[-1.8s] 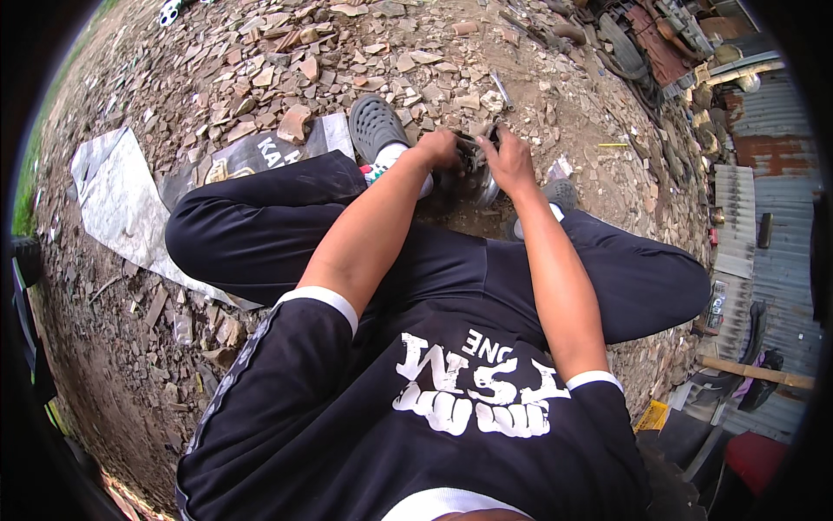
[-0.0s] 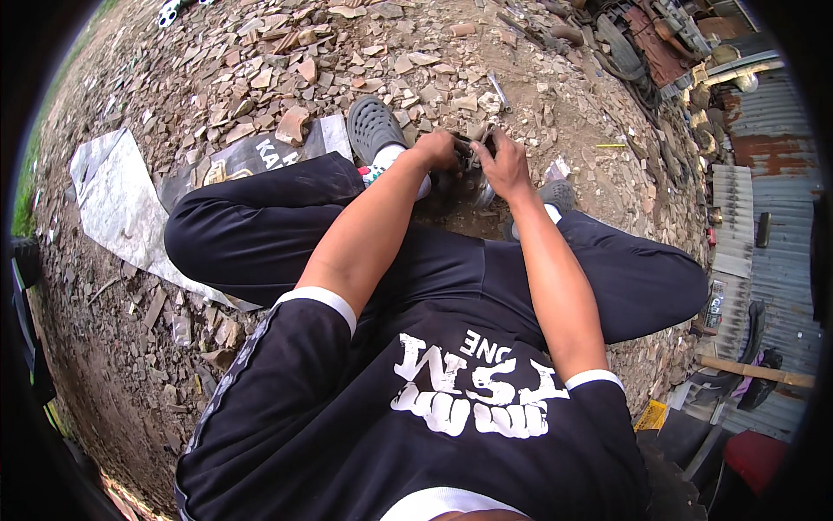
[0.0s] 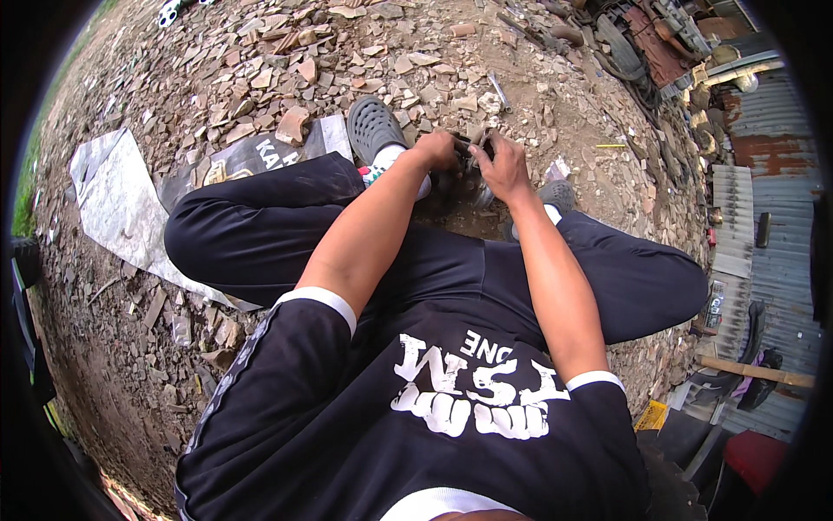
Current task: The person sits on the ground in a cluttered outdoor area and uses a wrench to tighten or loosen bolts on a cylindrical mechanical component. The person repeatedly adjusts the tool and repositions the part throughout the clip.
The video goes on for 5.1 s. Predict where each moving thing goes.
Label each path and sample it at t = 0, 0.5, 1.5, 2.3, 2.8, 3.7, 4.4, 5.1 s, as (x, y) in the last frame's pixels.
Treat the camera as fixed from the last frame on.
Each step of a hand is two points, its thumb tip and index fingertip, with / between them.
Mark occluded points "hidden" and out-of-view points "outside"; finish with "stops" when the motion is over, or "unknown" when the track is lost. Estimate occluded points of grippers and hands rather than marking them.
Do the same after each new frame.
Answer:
silver wrench: (482, 141) (476, 150) (493, 129) (467, 152) (487, 137) (469, 144) (494, 125) (465, 146)
right hand: (475, 146)/(484, 134) (473, 159)/(480, 147) (482, 131)/(497, 124) (463, 166)/(470, 154) (480, 134)/(493, 136) (463, 151)/(473, 142) (479, 130)/(493, 135) (459, 154)/(470, 146)

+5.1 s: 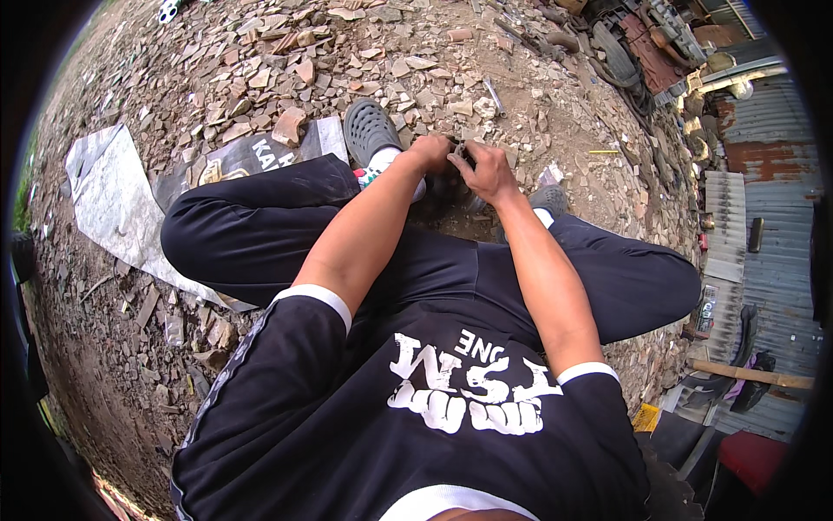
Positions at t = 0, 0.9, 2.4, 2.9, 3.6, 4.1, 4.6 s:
silver wrench: (459, 150) (490, 130) (485, 140) (487, 134) (463, 162) (478, 141) (491, 142)
right hand: (454, 157)/(465, 150) (480, 131)/(493, 133) (471, 144)/(482, 143) (476, 137)/(489, 136) (457, 172)/(463, 160) (472, 140)/(480, 141) (486, 140)/(493, 143)

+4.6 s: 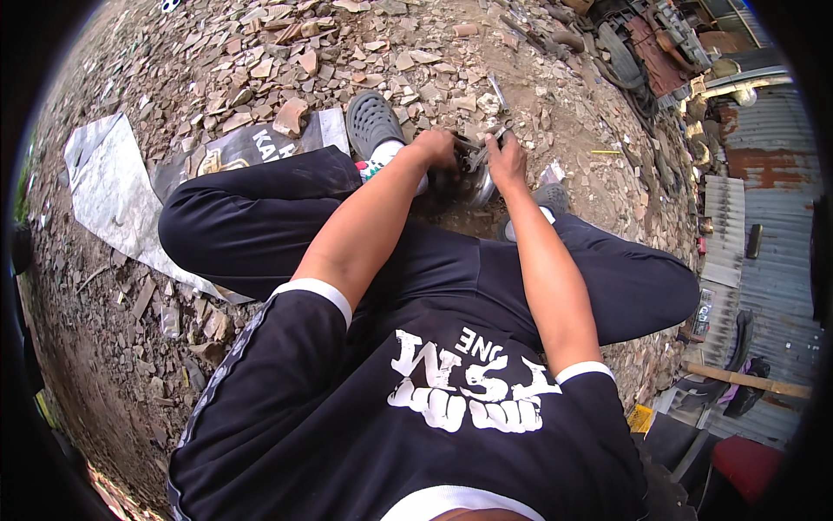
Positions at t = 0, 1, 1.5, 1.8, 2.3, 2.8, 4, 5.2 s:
metal turbocharger assembly: (463, 177) (467, 177) (461, 180) (442, 183) (440, 161) (472, 176) (482, 181) (463, 172)
silver wrench: (495, 138) (498, 142) (480, 137) (452, 149) (452, 137) (572, 98) (519, 101) (487, 152)
left hand: (454, 179)/(462, 153) (455, 180)/(465, 154) (454, 174)/(456, 152) (443, 159)/(445, 149) (429, 89)/(436, 80) (489, 56)/(490, 56) (454, 196)/(468, 169) (457, 153)/(439, 133)
right hand: (490, 137)/(497, 139) (503, 130)/(502, 138) (472, 141)/(481, 136) (449, 155)/(455, 143) (448, 143)/(456, 138) (592, 84)/(582, 84) (541, 97)/(531, 95) (488, 150)/(489, 156)

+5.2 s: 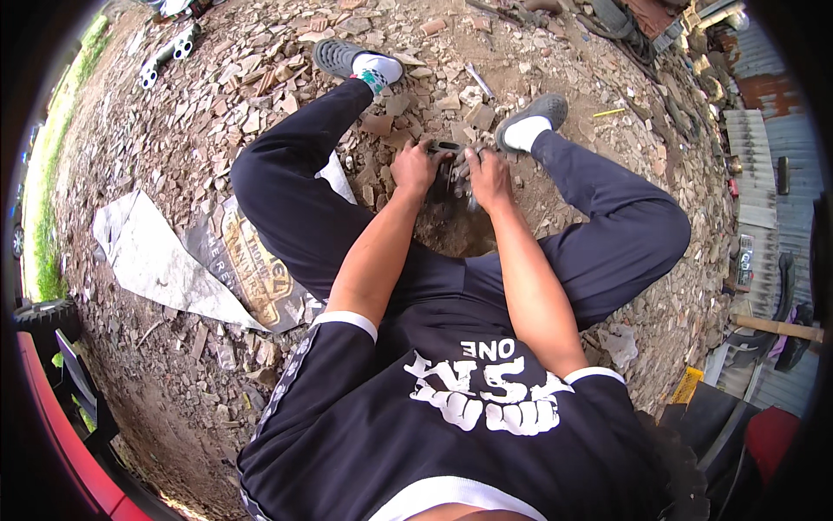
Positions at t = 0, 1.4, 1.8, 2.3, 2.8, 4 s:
metal turbocharger assembly: (452, 180) (439, 193) (450, 183) (460, 180) (455, 188) (448, 198)
silver wrench: (471, 154) (450, 154) (481, 131) (493, 148) (481, 145) (451, 164)
left hand: (448, 158)/(427, 143) (433, 184)/(414, 175) (439, 166)/(422, 163) (436, 162)/(424, 152) (438, 183)/(428, 161) (431, 192)/(429, 178)
right hand: (470, 152)/(475, 157) (446, 142)/(461, 149) (485, 114)/(491, 123) (496, 133)/(502, 144) (478, 144)/(487, 153) (452, 160)/(460, 162)

